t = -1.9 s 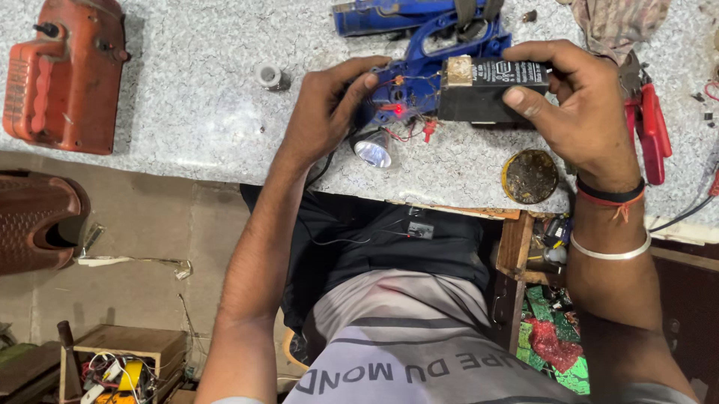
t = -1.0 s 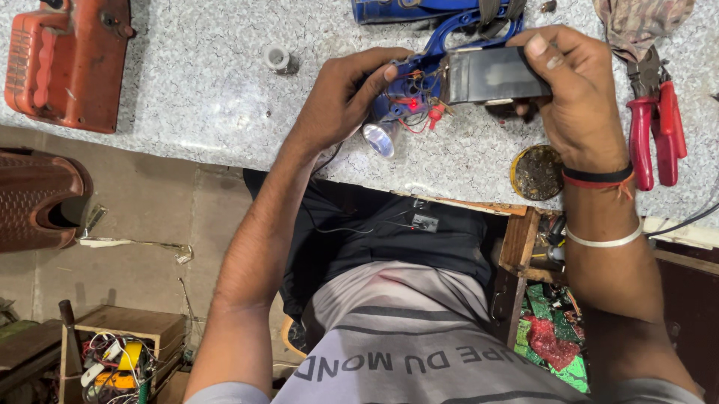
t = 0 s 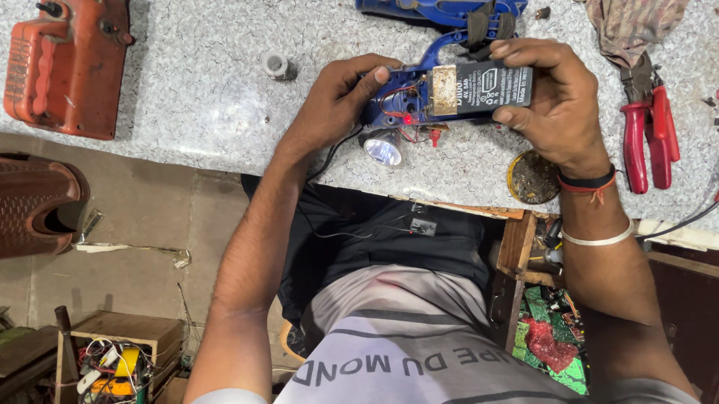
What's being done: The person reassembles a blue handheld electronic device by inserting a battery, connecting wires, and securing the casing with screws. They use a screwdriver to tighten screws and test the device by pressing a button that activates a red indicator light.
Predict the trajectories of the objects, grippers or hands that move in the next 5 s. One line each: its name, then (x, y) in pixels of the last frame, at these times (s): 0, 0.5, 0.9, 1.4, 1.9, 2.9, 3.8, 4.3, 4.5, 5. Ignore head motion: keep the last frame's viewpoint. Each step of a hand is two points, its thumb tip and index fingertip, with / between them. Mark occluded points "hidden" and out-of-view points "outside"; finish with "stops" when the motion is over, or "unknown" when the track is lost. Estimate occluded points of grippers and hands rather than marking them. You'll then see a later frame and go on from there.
open blue flashlight casing half: (436, 90) (443, 93) (441, 91) (440, 94) (432, 94) (442, 83) (449, 95) stops
left hand: (388, 73)/(405, 74) (395, 80)/(410, 75) (394, 77)/(407, 71) (396, 80)/(409, 73) (396, 78)/(407, 65) (384, 120)/(384, 101) (392, 138)/(396, 119) (403, 114)/(403, 93) (394, 115)/(398, 95) (393, 126)/(397, 111)
right hand: (499, 122)/(513, 66) (487, 125)/(496, 67) (484, 114)/(492, 63) (479, 53)/(475, 45) (448, 44)/(459, 73) (464, 105)/(466, 85) (463, 120)/(464, 100) stops

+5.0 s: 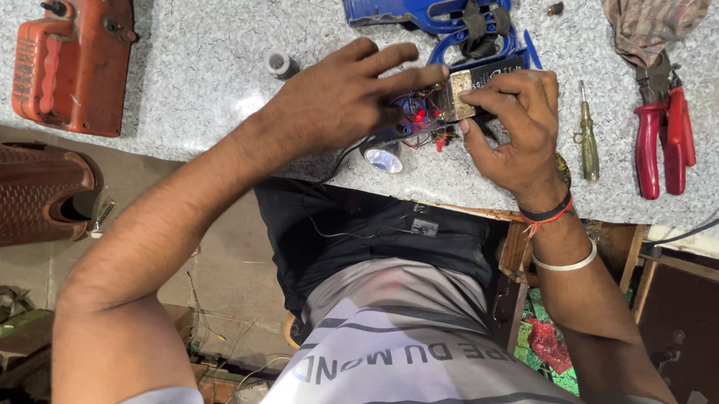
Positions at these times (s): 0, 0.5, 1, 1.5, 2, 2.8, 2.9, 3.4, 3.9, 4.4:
red push switch on small circuit board: (440, 140) (440, 140) (440, 140) (440, 140) (440, 140) (440, 140) (440, 140) (460, 149) (466, 156) (464, 157)
left hand: (392, 129)/(397, 114) (394, 119)/(400, 100) (398, 116)/(384, 107) (404, 115)/(410, 105) (400, 116)/(413, 100) (408, 128)/(406, 118) (399, 123)/(413, 107) (450, 186)/(448, 152) (454, 166)/(458, 141) (453, 167)/(453, 142)
right hand: (465, 119)/(467, 99) (466, 120)/(467, 97) (466, 116)/(468, 94) (467, 119)/(470, 94) (466, 117)/(469, 94) (472, 144)/(480, 137) (472, 162)/(472, 143) (470, 151)/(465, 150) (480, 158)/(468, 161) (473, 158)/(462, 159)

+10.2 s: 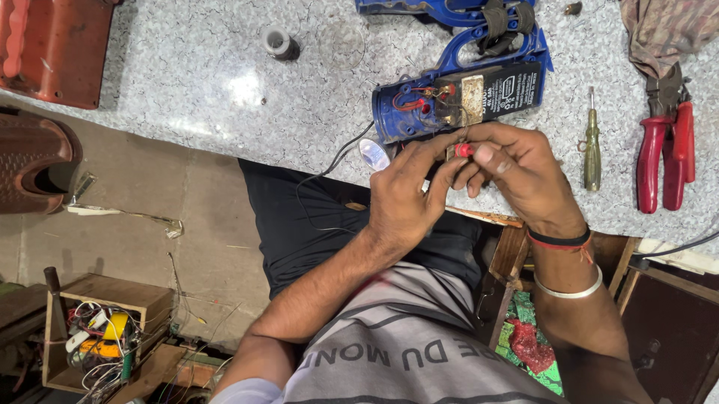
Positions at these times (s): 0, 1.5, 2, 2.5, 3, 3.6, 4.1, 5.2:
open blue flashlight casing half: (461, 97) (461, 97) (461, 97) (461, 97) (461, 97) (451, 115) (447, 114) (443, 111)
red push switch on small circuit board: (461, 150) (418, 82) (444, 55) (427, 68) (430, 74) (474, 91) (444, 74) (425, 85)
silver cone LED reflector: (375, 155) (375, 155) (375, 155) (377, 165) (369, 156) (377, 140) (389, 121) (392, 120)
left hand: (456, 161)/(453, 133) (419, 94)/(432, 75) (391, 200)/(375, 137) (388, 188)/(373, 127) (362, 187)/(354, 135) (379, 169)/(361, 126) (391, 153)/(367, 94) (390, 148)/(378, 92)
right hand: (480, 150)/(459, 141) (427, 111)/(430, 63) (448, 51)/(444, 33) (444, 86)/(448, 72) (441, 88)/(450, 82) (476, 90)/(492, 83) (459, 72)/(456, 57) (428, 68)/(431, 63)

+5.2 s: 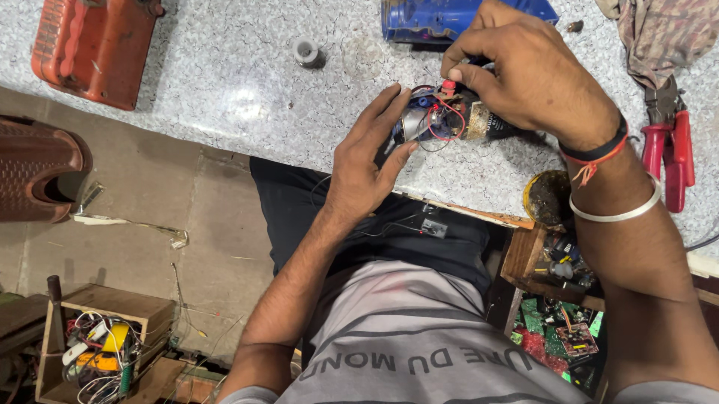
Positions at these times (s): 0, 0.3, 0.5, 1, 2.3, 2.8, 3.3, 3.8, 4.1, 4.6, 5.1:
open blue flashlight casing half: (461, 114) (461, 116) (461, 115) (477, 96) (495, 95) (485, 98) (501, 92) (496, 94) (485, 93) (486, 95) (493, 95)
black rectangular battery: (497, 121) (497, 121) (497, 121) (497, 121) (497, 121) (497, 121) (497, 121) (525, 91) stops
red push switch on small circuit board: (447, 89) (446, 88) (446, 88) (448, 85) (453, 84) (454, 80) (457, 72) (459, 70) (454, 73) (453, 81) (454, 82)
silver cone LED reflector: (412, 123) (415, 124) (415, 123) hidden hidden hidden (444, 103) (445, 114) stops
round yellow flux tin: (548, 198) (548, 198) (548, 198) (548, 198) (548, 198) (548, 198) (583, 177) (602, 178) stops
yellow-green tester screwdriver: (606, 144) (606, 144) (606, 144) (606, 144) (606, 144) (606, 144) (610, 128) (613, 140) stops
left hand: (415, 146)/(406, 93) (416, 144)/(409, 91) (421, 146)/(412, 88) (423, 138)/(439, 110) (445, 108)/(439, 90) (453, 96)/(433, 84) (457, 83)/(439, 80) (448, 77)/(447, 81) (436, 67)/(434, 90) (440, 93)/(439, 94) (450, 103)/(455, 72)
right hand: (453, 72)/(455, 67) (451, 75)/(449, 66) (453, 77)/(455, 71) (458, 155)/(460, 120) (453, 147)/(452, 136) (451, 127)/(456, 109) (554, 177)/(563, 146) (470, 142)/(484, 97) (464, 130)/(477, 98) (465, 139)/(478, 110) (466, 135)/(477, 112)

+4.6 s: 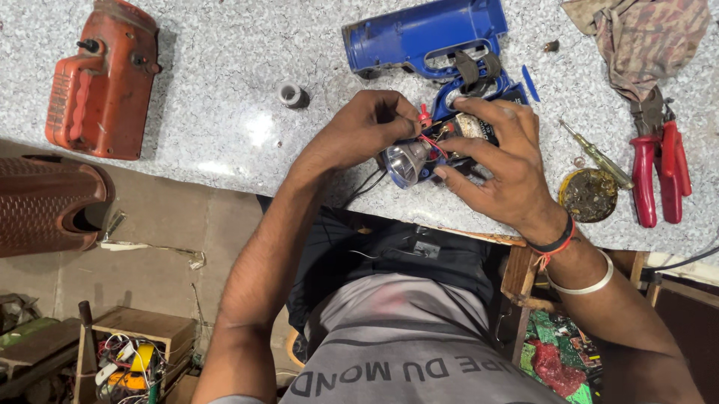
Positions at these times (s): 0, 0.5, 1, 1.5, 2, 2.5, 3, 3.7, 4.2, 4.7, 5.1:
open blue flashlight casing half: (452, 132) (459, 132) (457, 127) (452, 135) (449, 131) (443, 136) (443, 136) (444, 137) (436, 154) (449, 154) (425, 165)
black rectangular battery: (488, 121) (491, 121) (488, 118) (484, 124) (483, 115) (488, 125) (487, 127) (490, 127) (474, 139) (487, 139) hidden
silver cone LED reflector: (407, 160) (407, 160) (407, 160) (407, 160) (398, 163) (392, 166) (396, 165) stops
left hand: (414, 129)/(414, 128) (424, 137)/(427, 107) (426, 119)/(438, 92) (416, 129)/(433, 106) (394, 123)/(411, 108) (386, 161)/(390, 135) (386, 158)/(392, 137) (383, 157)/(390, 138) (350, 119)/(330, 83) (337, 72)/(332, 84) (443, 249)/(450, 151)
right hand: (438, 173)/(447, 147) (439, 168)/(446, 148) (446, 158)/(447, 143) (432, 159)/(435, 147) (432, 149)/(445, 151) (415, 195)/(398, 144) (410, 197)/(397, 135) (409, 197)/(389, 141) (431, 188)/(442, 110) (460, 173)/(478, 102) (501, 195)/(483, 47)

